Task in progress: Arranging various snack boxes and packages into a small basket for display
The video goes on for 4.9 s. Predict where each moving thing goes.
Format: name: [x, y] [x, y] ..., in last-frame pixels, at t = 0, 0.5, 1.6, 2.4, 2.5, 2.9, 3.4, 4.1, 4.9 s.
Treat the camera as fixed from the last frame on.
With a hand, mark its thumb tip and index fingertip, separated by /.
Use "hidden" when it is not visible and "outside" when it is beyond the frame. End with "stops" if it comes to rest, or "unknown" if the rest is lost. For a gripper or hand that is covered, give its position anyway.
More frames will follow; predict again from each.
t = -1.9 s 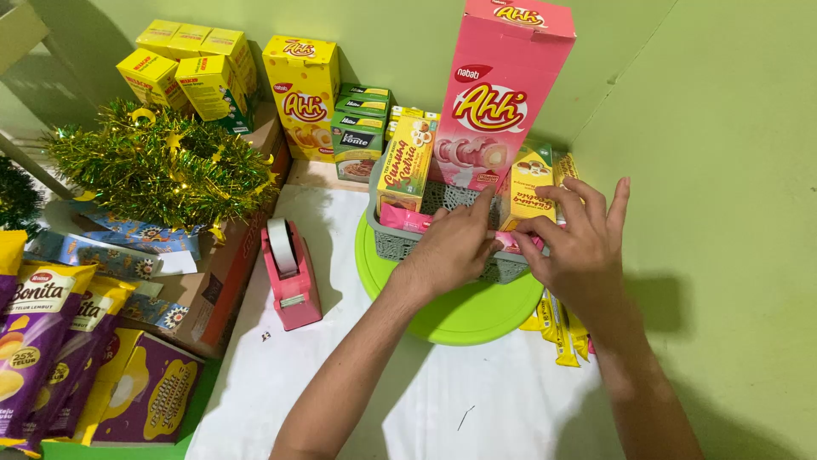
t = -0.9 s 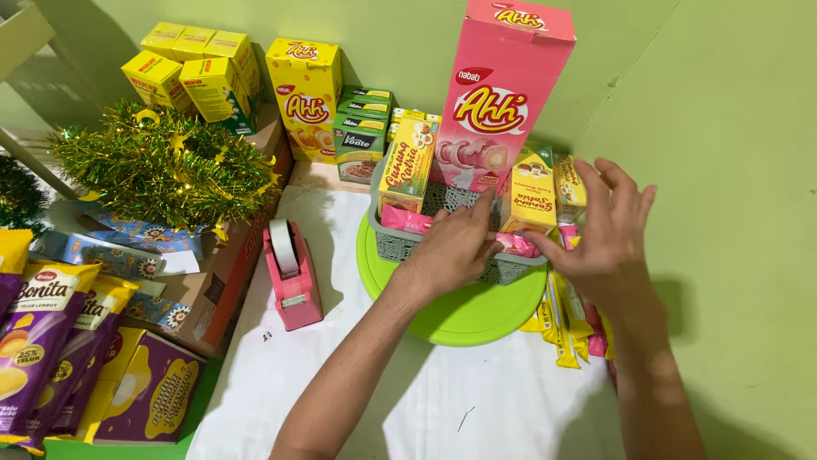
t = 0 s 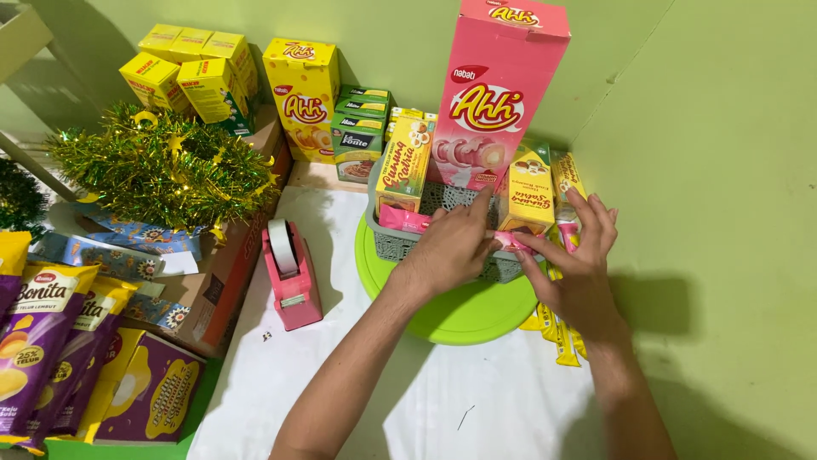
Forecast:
left hand: [495, 246]/[485, 187] [495, 246]/[485, 187] [498, 247]/[486, 187] [391, 249]/[392, 209] [367, 252]/[364, 216] [304, 278]/[276, 247] [249, 282]/[244, 248] [254, 275]/[277, 270] [314, 338]/[252, 250]
right hand: [520, 252]/[518, 238] [518, 247]/[522, 239] [515, 246]/[526, 240] [526, 249]/[537, 238] [523, 248]/[534, 236] [461, 272]/[472, 260] [296, 305]/[313, 268] [292, 294]/[300, 291] [298, 290]/[295, 291]

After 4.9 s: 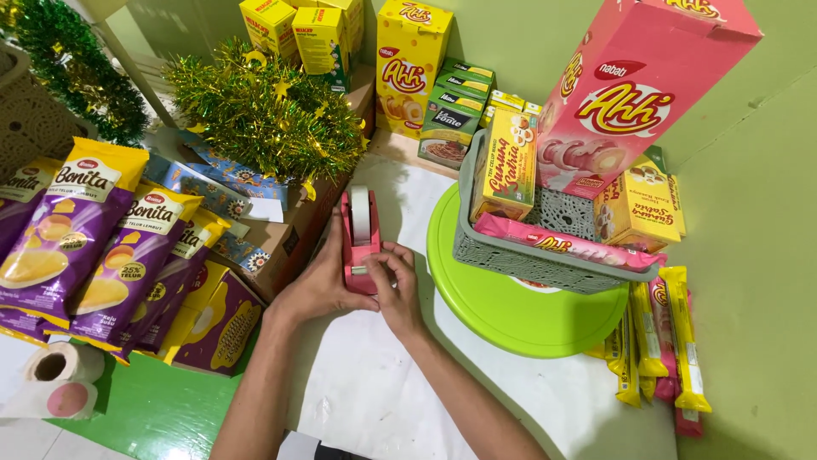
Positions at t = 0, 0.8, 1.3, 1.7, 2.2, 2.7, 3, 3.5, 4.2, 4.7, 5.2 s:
left hand: [380, 314]/[334, 212] [389, 288]/[335, 211] [391, 288]/[337, 214] [392, 289]/[338, 212] [392, 286]/[337, 211] [389, 289]/[336, 210] [388, 288]/[338, 213] [388, 291]/[339, 211] [386, 291]/[337, 209] [376, 289]/[336, 210] [373, 289]/[337, 211]
right hand: [369, 262]/[365, 262] [373, 250]/[374, 253] [372, 248]/[375, 251] [373, 244]/[372, 252] [372, 256]/[372, 266] [376, 263]/[374, 269] [376, 263]/[374, 271] [372, 263]/[369, 272] [388, 270]/[371, 286] [368, 266]/[358, 276] [365, 271]/[360, 292]

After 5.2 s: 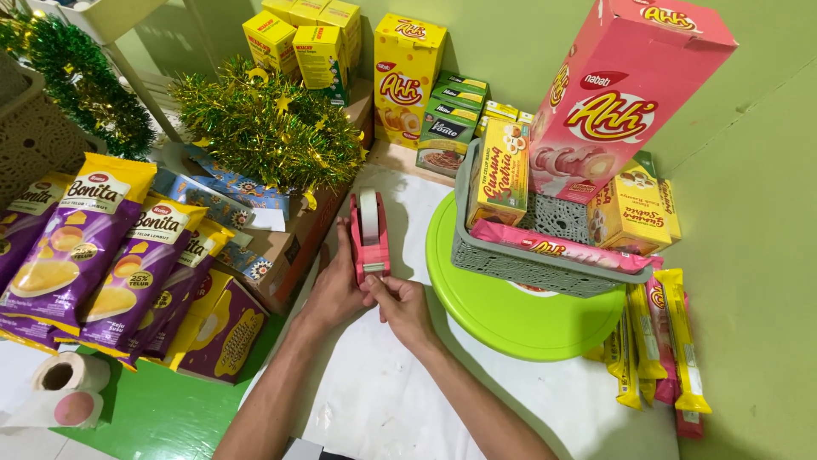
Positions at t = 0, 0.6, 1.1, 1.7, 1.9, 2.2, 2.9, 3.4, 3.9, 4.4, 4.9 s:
strip of clear tape: hidden hidden hidden [374, 279] [372, 280] [377, 268] [476, 243] [514, 247] [510, 242] [513, 250] [513, 231]
left hand: [374, 293]/[338, 218] [375, 294]/[336, 218] [376, 295]/[337, 219] [376, 298]/[338, 219] [373, 297]/[338, 221] [385, 294]/[347, 216] [461, 254]/[472, 217] [513, 247]/[522, 242] [509, 239]/[517, 231] [505, 254]/[516, 244] [483, 229]/[489, 214]
right hand: [366, 276]/[361, 296] [369, 278]/[368, 301] [368, 279]/[367, 299] [371, 285]/[369, 301] [368, 293]/[362, 292] [385, 284]/[375, 271] [499, 279]/[482, 241] [510, 278]/[488, 247] [515, 269]/[501, 241] [512, 264]/[510, 254] [541, 240]/[564, 211]

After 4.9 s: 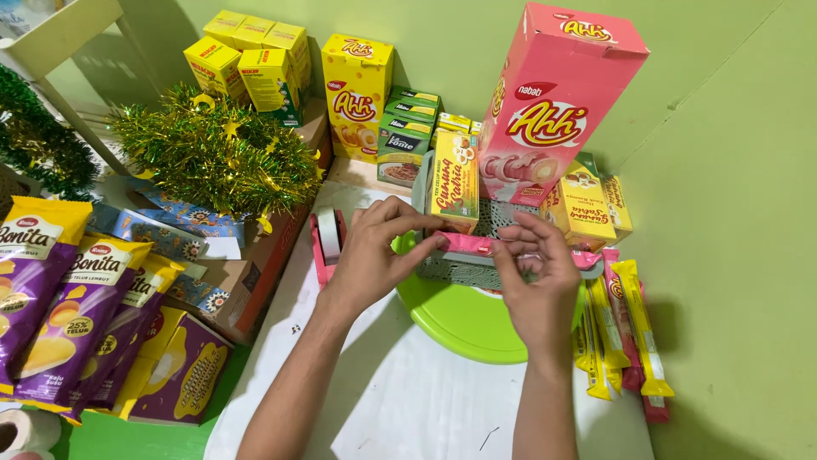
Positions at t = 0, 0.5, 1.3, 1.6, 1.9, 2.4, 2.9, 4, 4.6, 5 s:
strip of clear tape: [470, 240] [462, 236] [464, 237] [463, 234] [460, 234] [457, 233] [461, 232] [456, 229] [461, 229] [455, 226]
right hand: [497, 246]/[516, 217] [478, 247]/[496, 211] [489, 261]/[533, 196] [481, 257]/[519, 197] [478, 254]/[511, 199] [477, 249]/[512, 196] [497, 238]/[501, 223] [476, 238]/[475, 233] [494, 225]/[496, 215] [479, 227]/[473, 227]

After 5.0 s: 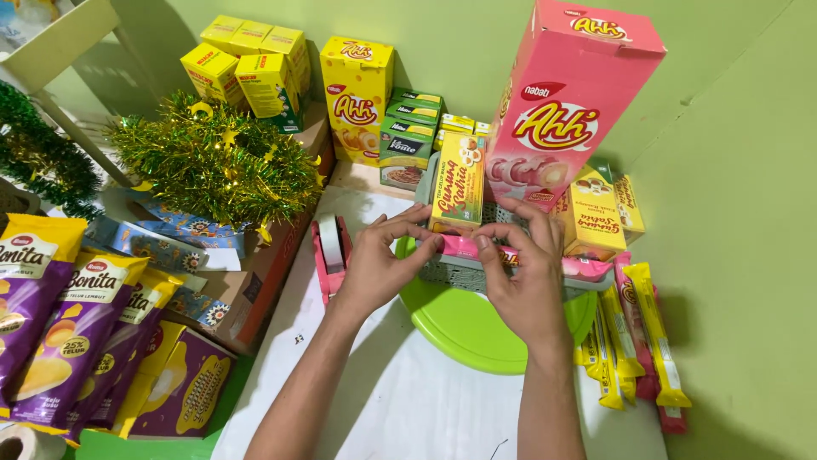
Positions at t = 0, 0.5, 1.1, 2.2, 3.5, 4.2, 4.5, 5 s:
right hand: [484, 237]/[477, 237] [473, 238]/[471, 237] stops

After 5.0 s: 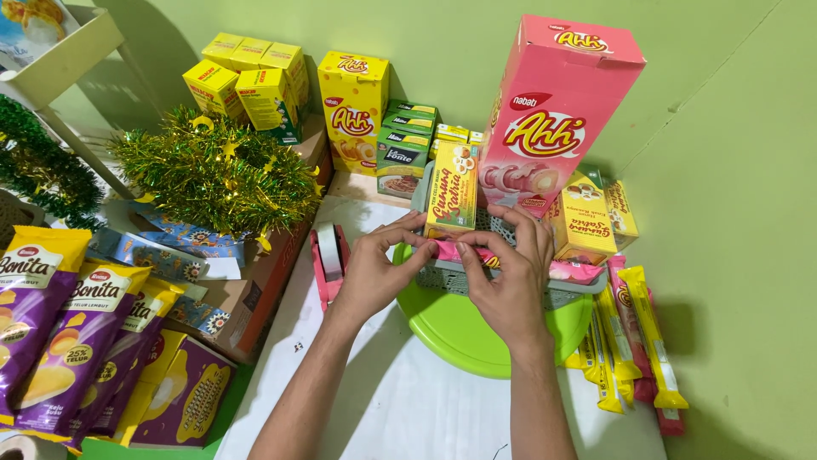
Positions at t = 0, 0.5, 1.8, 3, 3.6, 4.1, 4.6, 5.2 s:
right hand: [462, 244]/[464, 244] [459, 243]/[463, 243] [460, 244]/[462, 242] [457, 243]/[464, 242] [457, 244]/[469, 243] [468, 240]/[487, 225] [478, 254]/[462, 241] [452, 263]/[447, 245]

